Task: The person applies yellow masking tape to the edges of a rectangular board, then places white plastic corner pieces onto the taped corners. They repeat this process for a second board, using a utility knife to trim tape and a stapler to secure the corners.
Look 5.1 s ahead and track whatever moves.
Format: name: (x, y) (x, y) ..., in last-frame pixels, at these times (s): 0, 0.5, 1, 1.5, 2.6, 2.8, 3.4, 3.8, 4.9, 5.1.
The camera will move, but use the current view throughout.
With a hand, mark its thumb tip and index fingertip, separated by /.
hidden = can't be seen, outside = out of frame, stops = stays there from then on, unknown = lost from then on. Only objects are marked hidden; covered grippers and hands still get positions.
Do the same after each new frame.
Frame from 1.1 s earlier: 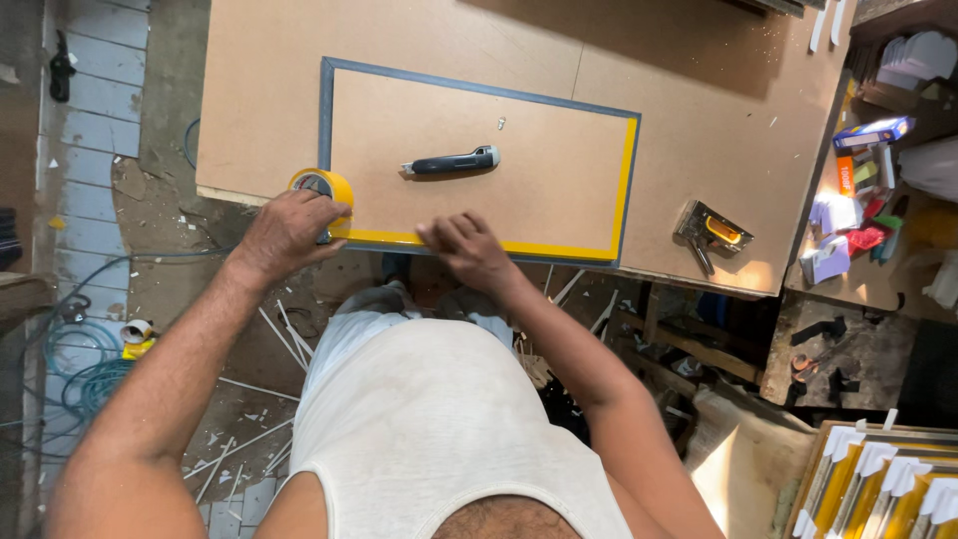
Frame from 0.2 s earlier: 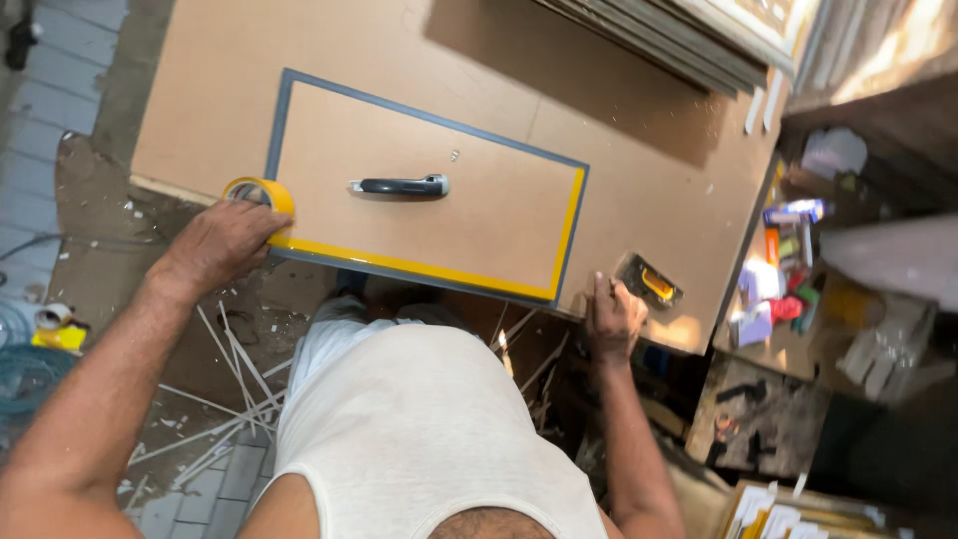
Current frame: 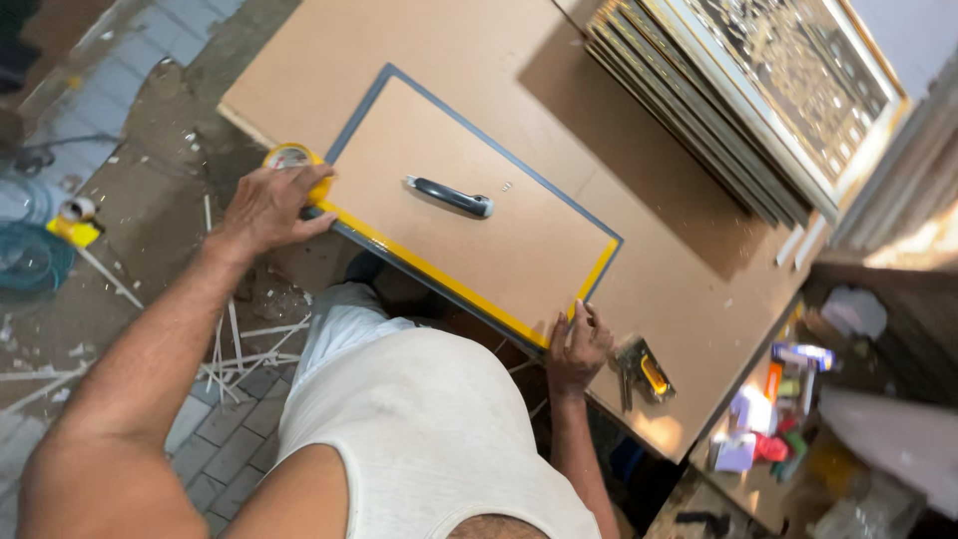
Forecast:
yellow tape roll: (298, 171) (384, 265) (350, 239) (294, 220) (283, 214) (285, 215) (280, 221) (277, 221) (263, 185) (258, 184)
black utility knife: (451, 196) (451, 196) (451, 196) (451, 196) (451, 196) (451, 196) (386, 213) (343, 227) (456, 172) (456, 172)
left hand: (333, 209)/(334, 166) (396, 259)/(386, 242) (368, 236)/(346, 203) (316, 205)/(304, 217) (309, 187)/(307, 198) (311, 188)/(307, 202) (304, 191)/(303, 204) (298, 191)/(297, 204) (307, 179)/(269, 154) (305, 176)/(262, 155)
right hand: (562, 313)/(578, 299) (414, 260)/(415, 243) (400, 178)/(409, 179) (380, 68)/(393, 73) (308, 180)/(320, 104) (326, 183)/(340, 111) (387, 232)/(390, 207) (361, 251)/(355, 219) (332, 193)/(302, 176) (334, 156)/(306, 144)

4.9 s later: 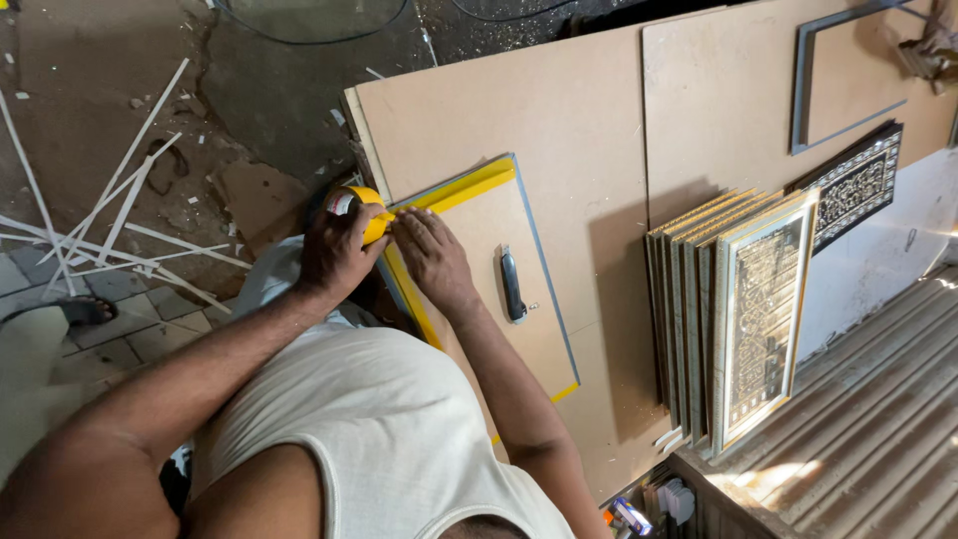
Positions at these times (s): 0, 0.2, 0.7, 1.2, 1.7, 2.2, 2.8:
yellow tape roll: (361, 214) (357, 210) (354, 206) (394, 201) (522, 315) (527, 285) (510, 217)
left hand: (401, 230)/(390, 196) (402, 227)/(381, 190) (400, 219)/(375, 179) (419, 212)/(413, 188) (522, 326)/(532, 310) (528, 308)/(534, 285) (511, 227)/(507, 213)
right hand: (407, 244)/(394, 217) (432, 218)/(418, 195) (457, 187)/(463, 170) (479, 260)/(505, 239) (532, 334)/(548, 331) (565, 393)/(559, 395) (576, 389)/(568, 391)

